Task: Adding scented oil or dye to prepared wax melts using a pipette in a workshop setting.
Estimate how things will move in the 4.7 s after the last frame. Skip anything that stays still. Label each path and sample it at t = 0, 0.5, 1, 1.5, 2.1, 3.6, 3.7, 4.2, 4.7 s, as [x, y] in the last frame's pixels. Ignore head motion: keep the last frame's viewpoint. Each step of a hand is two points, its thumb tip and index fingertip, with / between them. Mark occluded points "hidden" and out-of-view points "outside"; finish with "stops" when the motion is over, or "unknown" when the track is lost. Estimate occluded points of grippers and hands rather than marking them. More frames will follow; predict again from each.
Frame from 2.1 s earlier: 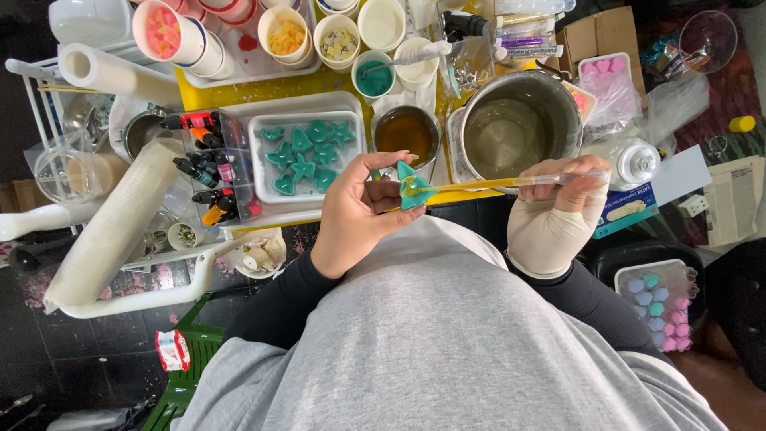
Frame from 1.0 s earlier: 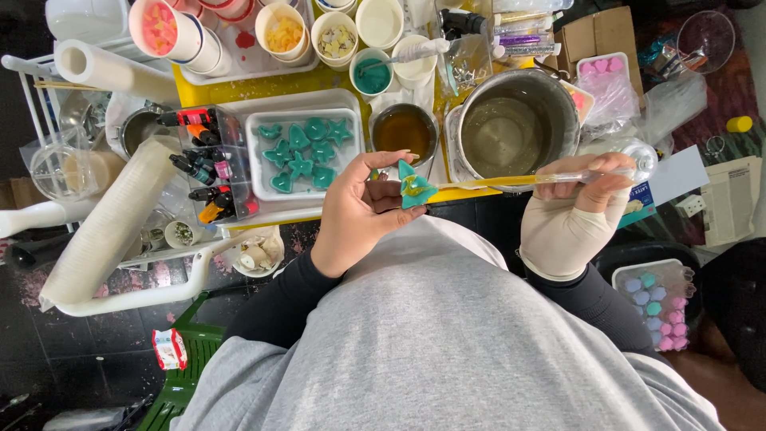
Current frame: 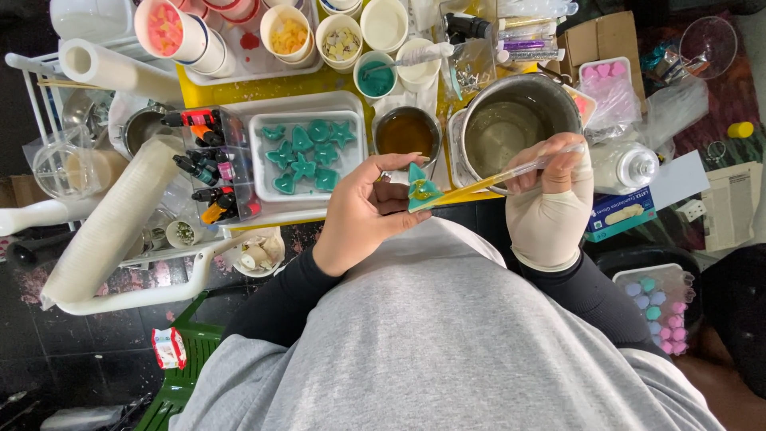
clear plastic pipette with yellow liquid: [500, 178] [500, 178] [503, 177] [506, 177] [515, 174] [522, 191] [521, 191] [530, 189] [539, 189]
right hand: [576, 156]/[546, 161] [574, 157]/[545, 162] [581, 156]/[553, 158] [583, 155]/[553, 160] [595, 155]/[564, 161] [598, 198]/[575, 188] [597, 197]/[572, 189] [605, 196]/[578, 188] [622, 199]/[595, 188]

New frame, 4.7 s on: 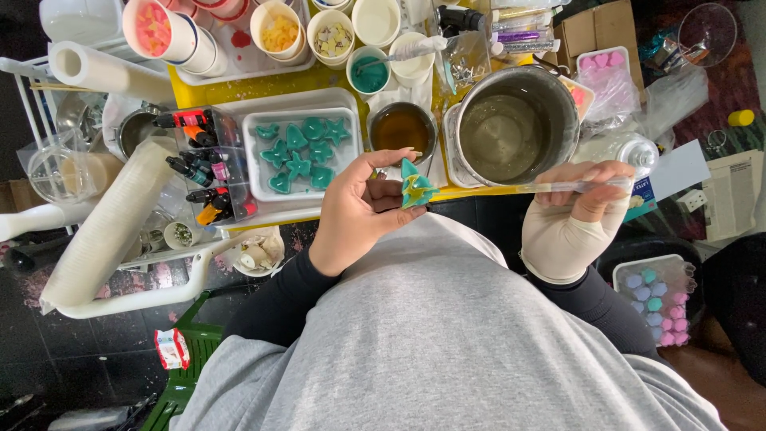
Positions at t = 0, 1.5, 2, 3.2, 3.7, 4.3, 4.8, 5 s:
clear plastic pipette with yellow liquid: [536, 188] [529, 189] [543, 172] [512, 181] stops
left hand: [417, 211]/[410, 155] [419, 211]/[410, 155] [420, 214]/[413, 156] [423, 224]/[419, 165] stops
right hand: [619, 197]/[592, 186] [615, 195]/[587, 187] [643, 175]/[604, 174] [594, 190]/[572, 180] [588, 191]/[567, 177] stops

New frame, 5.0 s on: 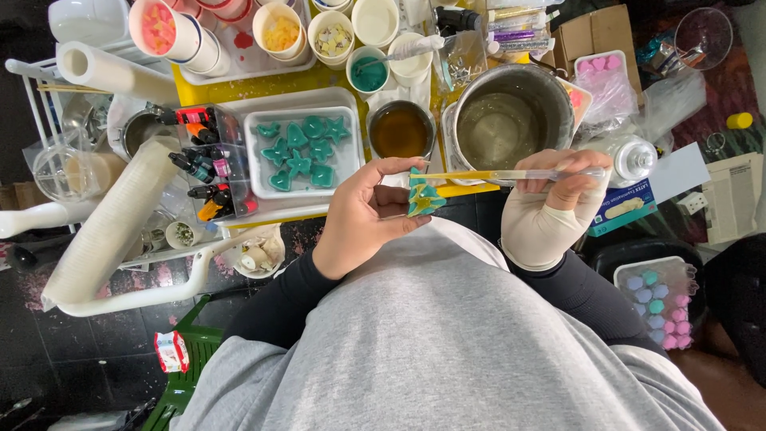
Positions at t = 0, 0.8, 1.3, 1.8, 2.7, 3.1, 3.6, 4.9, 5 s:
clear plastic pipette with yellow liquid: [510, 175] [519, 178] [513, 175] [513, 176] [533, 160] [521, 156] [521, 157] stops
right hand: [585, 186]/[565, 172] [604, 188]/[576, 178] [593, 186]/[572, 170] [597, 187]/[572, 173] [631, 157]/[593, 152] [608, 138]/[576, 142] [604, 138]/[574, 143] [601, 152]/[576, 152] [600, 152]/[575, 152]

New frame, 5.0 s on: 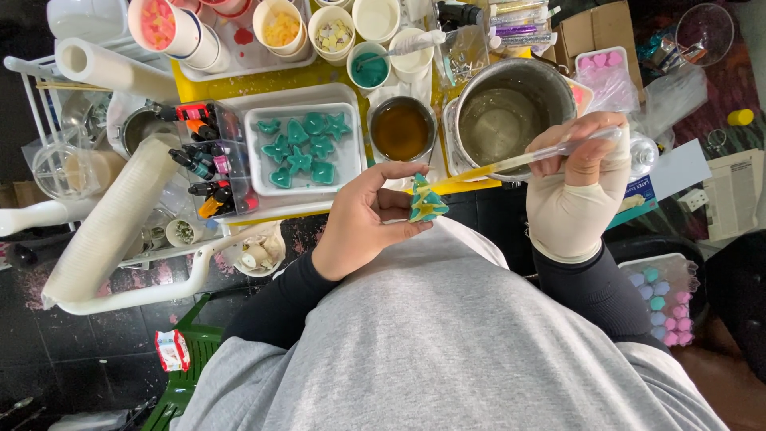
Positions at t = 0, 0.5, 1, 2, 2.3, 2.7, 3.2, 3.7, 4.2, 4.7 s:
teal tree-shaped wax melt with yellow decoration: [425, 201] [426, 201] [425, 201] [424, 200] [424, 200] [418, 195] [406, 193] [392, 191] [361, 187] [361, 176]
clear plastic pipette with yellow liquid: [524, 159] [524, 159] [526, 158] [531, 151] [530, 151] [578, 132] [547, 145] [524, 153] [511, 158] [505, 167]
left hand: [424, 226]/[421, 169] [425, 226]/[422, 169] [424, 226]/[423, 168] [423, 226]/[420, 168] [424, 224]/[421, 167] [420, 221]/[415, 162] [407, 214]/[399, 162] [396, 213]/[392, 158] [366, 205]/[357, 159] [362, 193]/[362, 155]
right hand: [602, 149]/[576, 149] [600, 149]/[571, 151] [604, 146]/[574, 149] [615, 136]/[584, 142] [614, 140]/[586, 141] [673, 144]/[632, 140] [626, 156]/[598, 151] [590, 158]/[570, 159] [574, 163]/[556, 161] [568, 174]/[550, 174]

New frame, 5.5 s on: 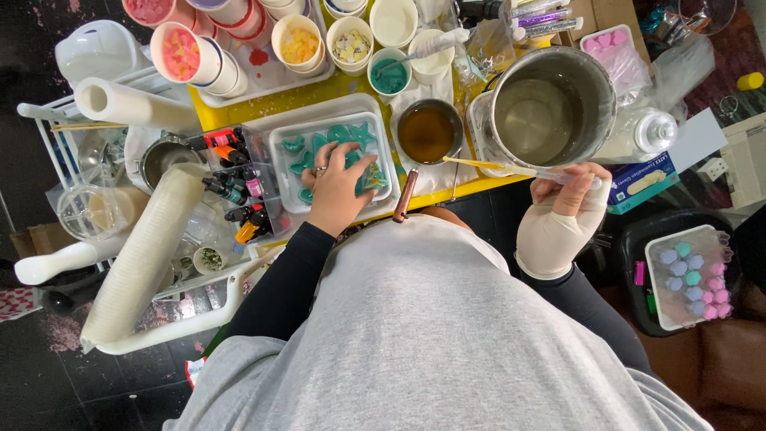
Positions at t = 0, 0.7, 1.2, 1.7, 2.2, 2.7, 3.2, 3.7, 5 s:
clear plastic pipette with yellow liquid: [523, 170] [523, 167] [517, 167] [515, 169] [512, 170] [534, 166] [545, 165] [518, 151] [459, 165]
left hand: [373, 198]/[375, 164] [374, 199]/[371, 162] [361, 195]/[360, 181] [361, 194]/[359, 188] [359, 192]/[359, 194] [381, 167]/[380, 167] [426, 146]/[422, 141] [365, 169]/[360, 164] [359, 197]/[339, 175]
right hand: [587, 182]/[566, 177] [589, 177]/[568, 172] [582, 175]/[562, 174] [579, 174]/[559, 175] [576, 172]/[556, 173] [602, 180]/[578, 175] [614, 183]/[592, 174] [574, 161]/[568, 152] [466, 181]/[463, 173]

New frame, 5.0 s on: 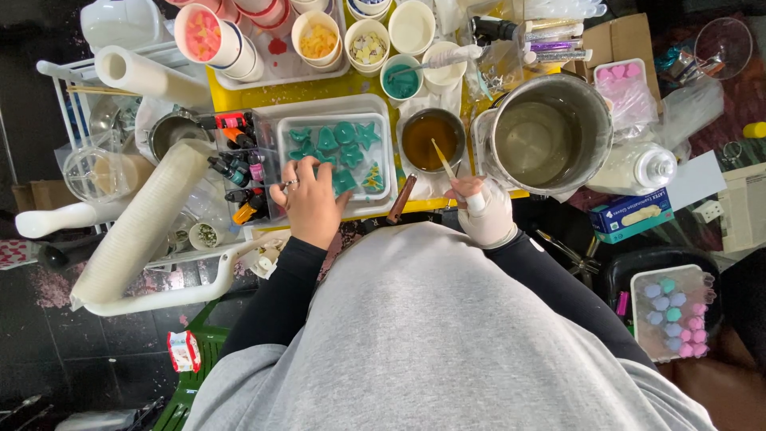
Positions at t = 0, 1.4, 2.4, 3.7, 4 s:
left hand: [349, 194]/[331, 170] [411, 188]/[405, 189] [407, 197]/[395, 186] [343, 194]/[335, 171] [342, 191]/[337, 171]

